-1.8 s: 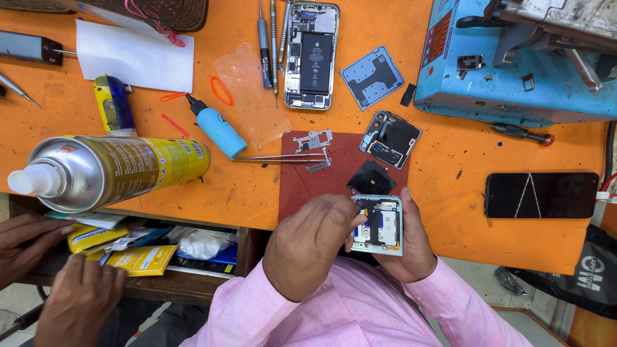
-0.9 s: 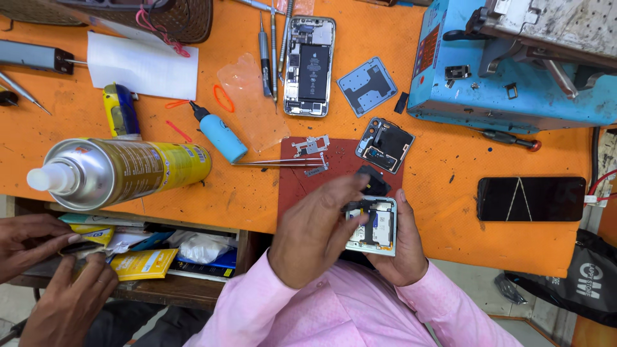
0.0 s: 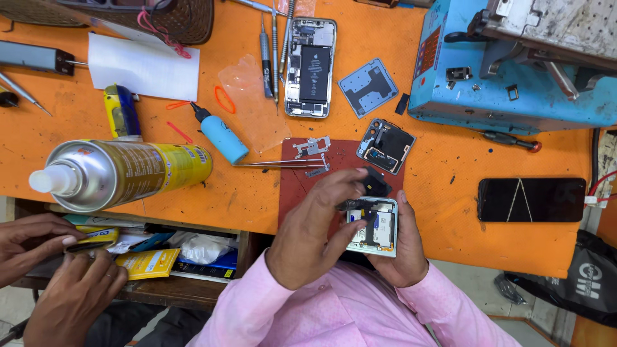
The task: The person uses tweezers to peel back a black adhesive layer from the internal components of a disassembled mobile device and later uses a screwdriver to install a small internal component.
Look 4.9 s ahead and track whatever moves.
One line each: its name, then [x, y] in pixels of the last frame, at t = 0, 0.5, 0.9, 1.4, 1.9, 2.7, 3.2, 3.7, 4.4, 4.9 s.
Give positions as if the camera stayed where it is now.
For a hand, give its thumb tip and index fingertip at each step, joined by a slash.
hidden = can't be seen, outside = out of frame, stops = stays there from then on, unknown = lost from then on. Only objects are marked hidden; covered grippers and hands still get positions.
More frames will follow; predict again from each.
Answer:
dark ribbed precision screwdriver: [353, 204] [326, 188] [317, 159] [316, 151] [353, 200] hidden hidden hidden hidden hidden
left hand: [354, 218]/[349, 191] [341, 199]/[316, 158] [343, 166]/[332, 146] [343, 161]/[327, 135] [370, 209]/[333, 169] [386, 224]/[388, 204] [383, 243]/[398, 224] [396, 227]/[388, 207] [400, 224]/[397, 202] [390, 228]/[396, 207]
right hand: [405, 195]/[361, 194] [406, 189]/[350, 199] [409, 189]/[350, 205] [411, 186]/[354, 201] [408, 190]/[370, 196] [404, 192]/[369, 198] [402, 193]/[355, 205] [401, 197]/[364, 204] [402, 193]/[365, 203] [407, 197]/[371, 197]

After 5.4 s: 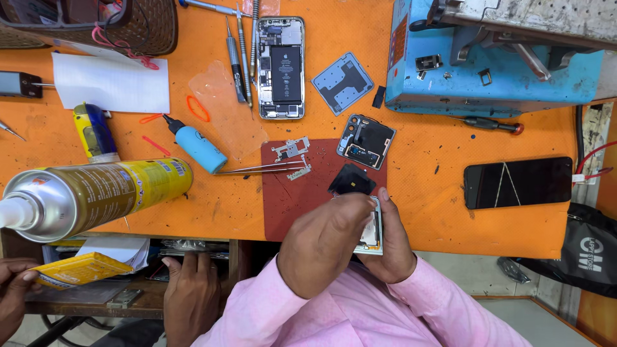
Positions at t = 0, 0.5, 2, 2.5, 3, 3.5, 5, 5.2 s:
dark ribbed precision screwdriver: hidden [289, 171] [292, 169] [289, 165] [314, 203] [329, 203] [343, 211] hidden
left hand: [373, 224]/[363, 201] [318, 174]/[306, 156] [323, 171]/[310, 158] [323, 168]/[305, 153] [339, 209]/[293, 177] [348, 210]/[313, 183] [348, 218]/[341, 197] [344, 229]/[351, 208]
right hand: [387, 195]/[351, 204] [388, 189]/[335, 203] [390, 187]/[336, 202] [390, 186]/[335, 204] [389, 188]/[341, 198] [388, 189]/[350, 200] stops

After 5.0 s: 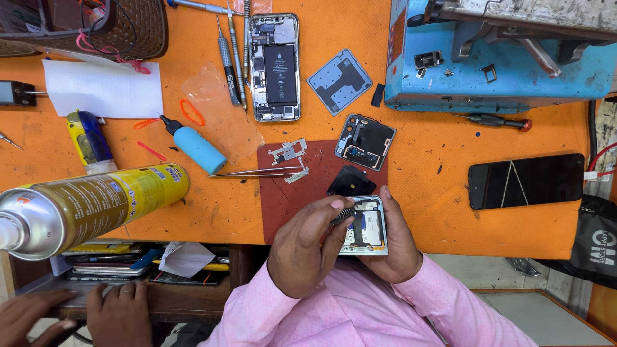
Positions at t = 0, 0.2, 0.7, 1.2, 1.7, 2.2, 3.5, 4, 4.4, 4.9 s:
dark ribbed precision screwdriver: [341, 216] hidden hidden hidden [338, 219] hidden [304, 201] [286, 174] [284, 173] [311, 212]
left hand: [347, 222]/[338, 202] [342, 233]/[349, 214] [348, 229]/[345, 208] [363, 228]/[350, 209] [354, 232]/[338, 208] [349, 234]/[340, 215] [328, 209]/[290, 179] [315, 173]/[293, 161] [315, 172]/[292, 159] [331, 219]/[289, 192]
right hand: [388, 188]/[351, 201] [388, 188]/[352, 201] [388, 192]/[351, 202] [387, 191]/[350, 205] [388, 192]/[353, 201] [390, 194]/[354, 201] [388, 192]/[337, 208] [390, 188]/[335, 208] [390, 189]/[336, 207] [391, 188]/[340, 203]

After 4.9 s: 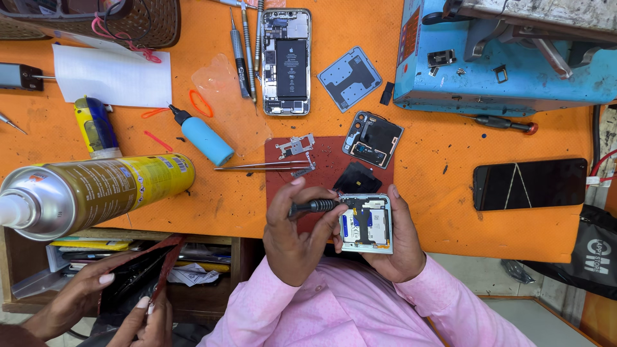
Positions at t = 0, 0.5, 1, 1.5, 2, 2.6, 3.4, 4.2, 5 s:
dark ribbed precision screwdriver: [317, 206] [311, 210] [311, 213] [319, 214] [327, 216] [326, 214] [315, 220] [314, 219] [314, 214]
left hand: [336, 214]/[297, 184] [329, 211]/[297, 190] [328, 213]/[297, 193] [325, 228]/[324, 213] [329, 225]/[320, 208] [323, 222]/[317, 203] [328, 225]/[306, 207] [329, 224]/[307, 211] [332, 218]/[307, 202]

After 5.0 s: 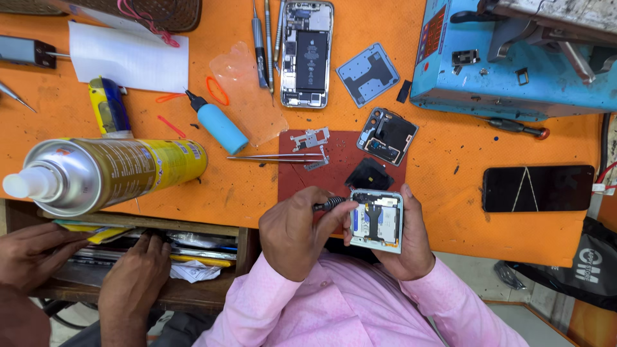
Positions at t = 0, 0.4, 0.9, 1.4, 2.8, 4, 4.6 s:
dark ribbed precision screwdriver: [332, 203] [332, 204] [326, 201] [327, 201] [325, 186] [249, 190] [242, 183]
left hand: [348, 209]/[326, 190] [347, 210]/[326, 188] [342, 206]/[322, 187] [346, 206]/[318, 187] [349, 213]/[346, 198] [266, 186]/[251, 172] [255, 191]/[246, 173]

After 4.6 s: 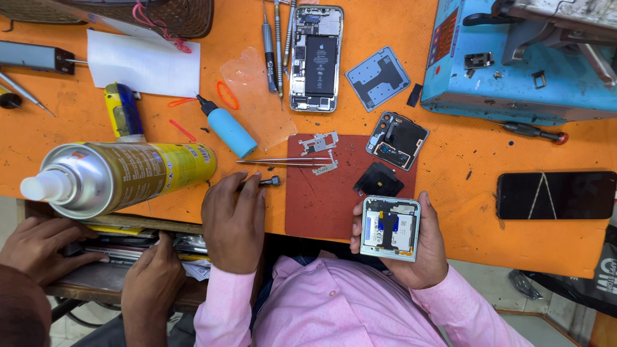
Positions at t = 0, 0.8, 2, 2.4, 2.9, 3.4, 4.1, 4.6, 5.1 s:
opened light-blue flip phone: [389, 228] [377, 214] [370, 248] [358, 244] [349, 221] [350, 217] stops
left hand: [263, 192]/[255, 175] [386, 265]/[344, 199] [323, 227]/[367, 225] [322, 228]/[374, 221] [321, 211]/[349, 181] [318, 205]/[351, 182] [321, 206]/[351, 181] stops
right hand: [429, 190]/[361, 210] [441, 213]/[362, 180] [407, 185]/[354, 219] [377, 193]/[340, 211] [359, 199]/[361, 187] [356, 200]/[357, 188] stops

